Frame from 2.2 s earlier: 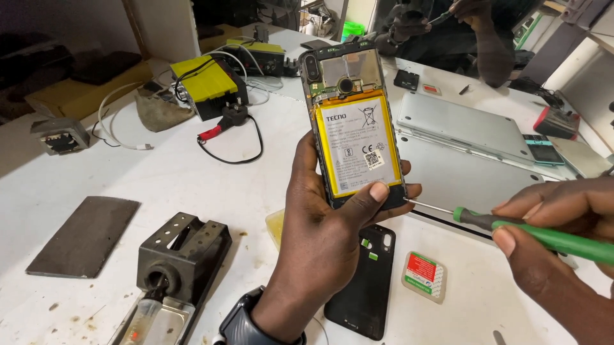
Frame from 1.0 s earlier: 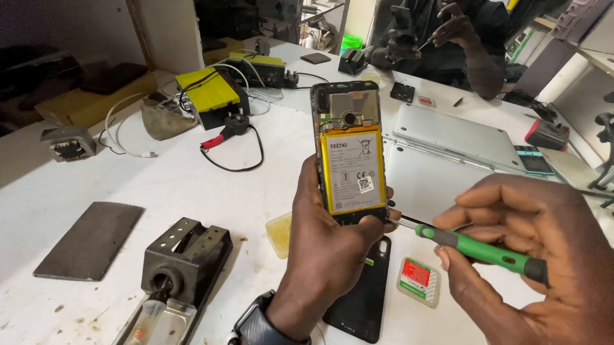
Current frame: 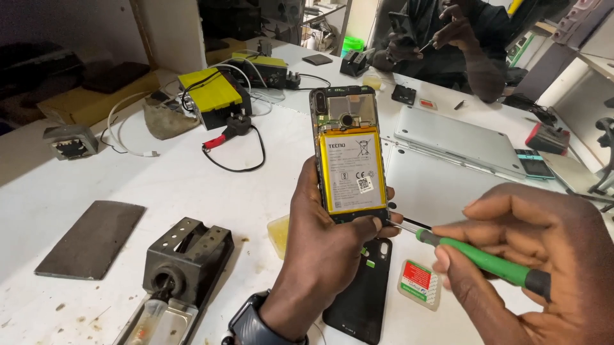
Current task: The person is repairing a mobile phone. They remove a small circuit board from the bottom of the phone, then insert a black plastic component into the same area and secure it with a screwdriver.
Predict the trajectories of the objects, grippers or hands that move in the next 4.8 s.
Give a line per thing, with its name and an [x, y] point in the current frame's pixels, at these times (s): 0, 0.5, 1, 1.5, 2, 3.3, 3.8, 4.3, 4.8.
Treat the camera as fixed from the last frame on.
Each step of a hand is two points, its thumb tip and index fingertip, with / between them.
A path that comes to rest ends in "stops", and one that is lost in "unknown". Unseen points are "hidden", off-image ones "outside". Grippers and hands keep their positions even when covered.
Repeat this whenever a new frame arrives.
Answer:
opened Tecno smartphone with exposed battery: [349, 156] [353, 159] [353, 156] [353, 156] [364, 151] [370, 144] [325, 137] stops
green and black screwdriver: [468, 252] [469, 254] [474, 254] [468, 252] [516, 244] [503, 252] [415, 279] [414, 312] [409, 311]
left hand: [373, 222]/[352, 164] [378, 226]/[356, 167] [375, 224]/[356, 165] [373, 226]/[358, 164] [374, 212]/[371, 149] [379, 216]/[377, 142] [342, 196]/[332, 144] stops
right hand: [436, 251]/[479, 212] [441, 257]/[476, 202] [446, 249]/[486, 209] [436, 254]/[479, 207] [476, 233]/[519, 199] [477, 246]/[516, 223] [399, 289]/[395, 257] [404, 327]/[390, 298] [400, 324]/[386, 299]

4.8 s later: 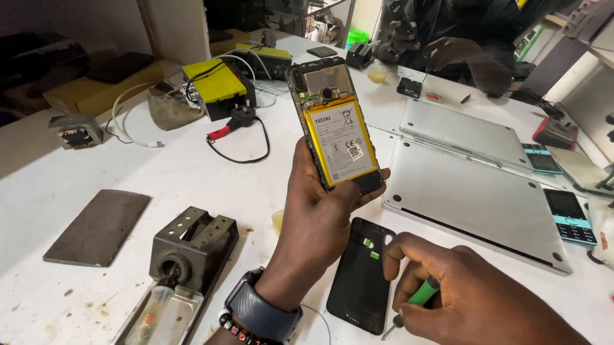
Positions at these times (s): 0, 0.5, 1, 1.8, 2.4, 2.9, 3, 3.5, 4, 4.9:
opened Tecno smartphone with exposed battery: [335, 128] [344, 132] [370, 155] [381, 160] [373, 154] [377, 153] [377, 154] [383, 140] [391, 141] [394, 138]
green and black screwdriver: [414, 302] [436, 297] [513, 213] [518, 209] [520, 212] [516, 213] [518, 212] [541, 236] [524, 241] [509, 238]
left hand: [348, 188]/[340, 134] [367, 186]/[322, 111] [376, 216]/[406, 187] [411, 201]/[409, 206] [408, 195]/[404, 200] [411, 197]/[404, 197] [412, 198]/[408, 189] [396, 225]/[418, 169] [390, 225]/[429, 168] [385, 228]/[436, 173]
right hand: [405, 314]/[391, 290] [429, 305]/[416, 278] [516, 202]/[540, 182] [528, 198]/[557, 180] [513, 209]/[551, 183] [509, 224]/[539, 197] [507, 223]/[539, 197] [518, 235]/[563, 211] [488, 246]/[527, 214] [479, 239]/[509, 211]

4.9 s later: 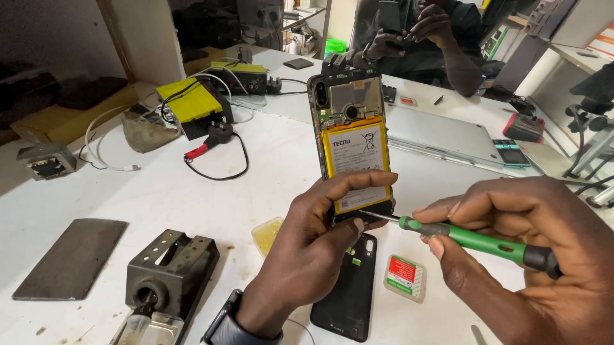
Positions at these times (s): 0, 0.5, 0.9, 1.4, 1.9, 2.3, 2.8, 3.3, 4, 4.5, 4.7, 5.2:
opened Tecno smartphone with exposed battery: [352, 149] [348, 149] [340, 148] [346, 152] [347, 151] [348, 151] [354, 159] [342, 153] [325, 151] [323, 151] [339, 158] [345, 160]
green and black screwdriver: [460, 237] [435, 245] [425, 243] [426, 246] [435, 246] [434, 254] [425, 251] [437, 247] [426, 314] outside [452, 277] [485, 212]
left hand: [352, 235]/[393, 179] [346, 233]/[390, 181] [342, 228]/[382, 179] [351, 231]/[387, 183] [349, 231]/[389, 184] [344, 235]/[389, 186] [368, 233]/[394, 192] [350, 234]/[386, 185] [333, 224]/[369, 188] [333, 223]/[369, 200] [352, 229]/[378, 213] [380, 210]/[381, 210]
right hand: [435, 240]/[459, 211] [416, 240]/[433, 216] [401, 258]/[430, 204] [402, 258]/[426, 192] [406, 241]/[447, 200] [409, 238]/[436, 201] [406, 266]/[418, 214] [412, 257]/[433, 214] outside outside [431, 293]/[430, 266] [472, 206]/[495, 188]

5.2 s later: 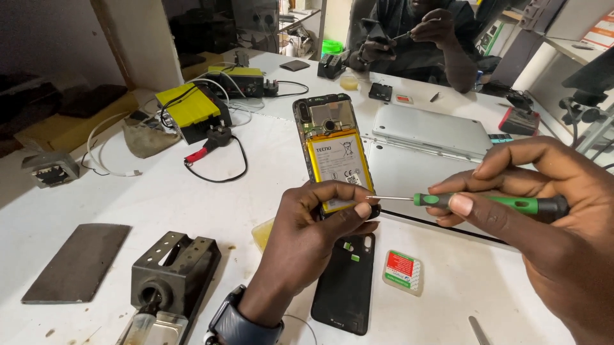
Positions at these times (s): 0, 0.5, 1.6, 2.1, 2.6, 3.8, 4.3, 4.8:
opened Tecno smartphone with exposed battery: [336, 157] [331, 154] [329, 150] [328, 148] [334, 148] [324, 146] [317, 146] [315, 145]
green and black screwdriver: [470, 202] [468, 203] [460, 234] [451, 231] [443, 232] [423, 242] stops
left hand: [371, 204]/[373, 204] [364, 196]/[371, 200] [339, 221]/[373, 189] [340, 221]/[374, 193] [343, 223]/[378, 195] [345, 223]/[371, 188] [350, 223]/[366, 189] [344, 222]/[363, 186]
right hand: [457, 197]/[479, 180] [452, 202]/[476, 182] [429, 234]/[450, 213] [429, 231]/[439, 212] [422, 240]/[428, 212] [408, 258]/[413, 217] [410, 263]/[404, 220] [406, 261]/[417, 211]

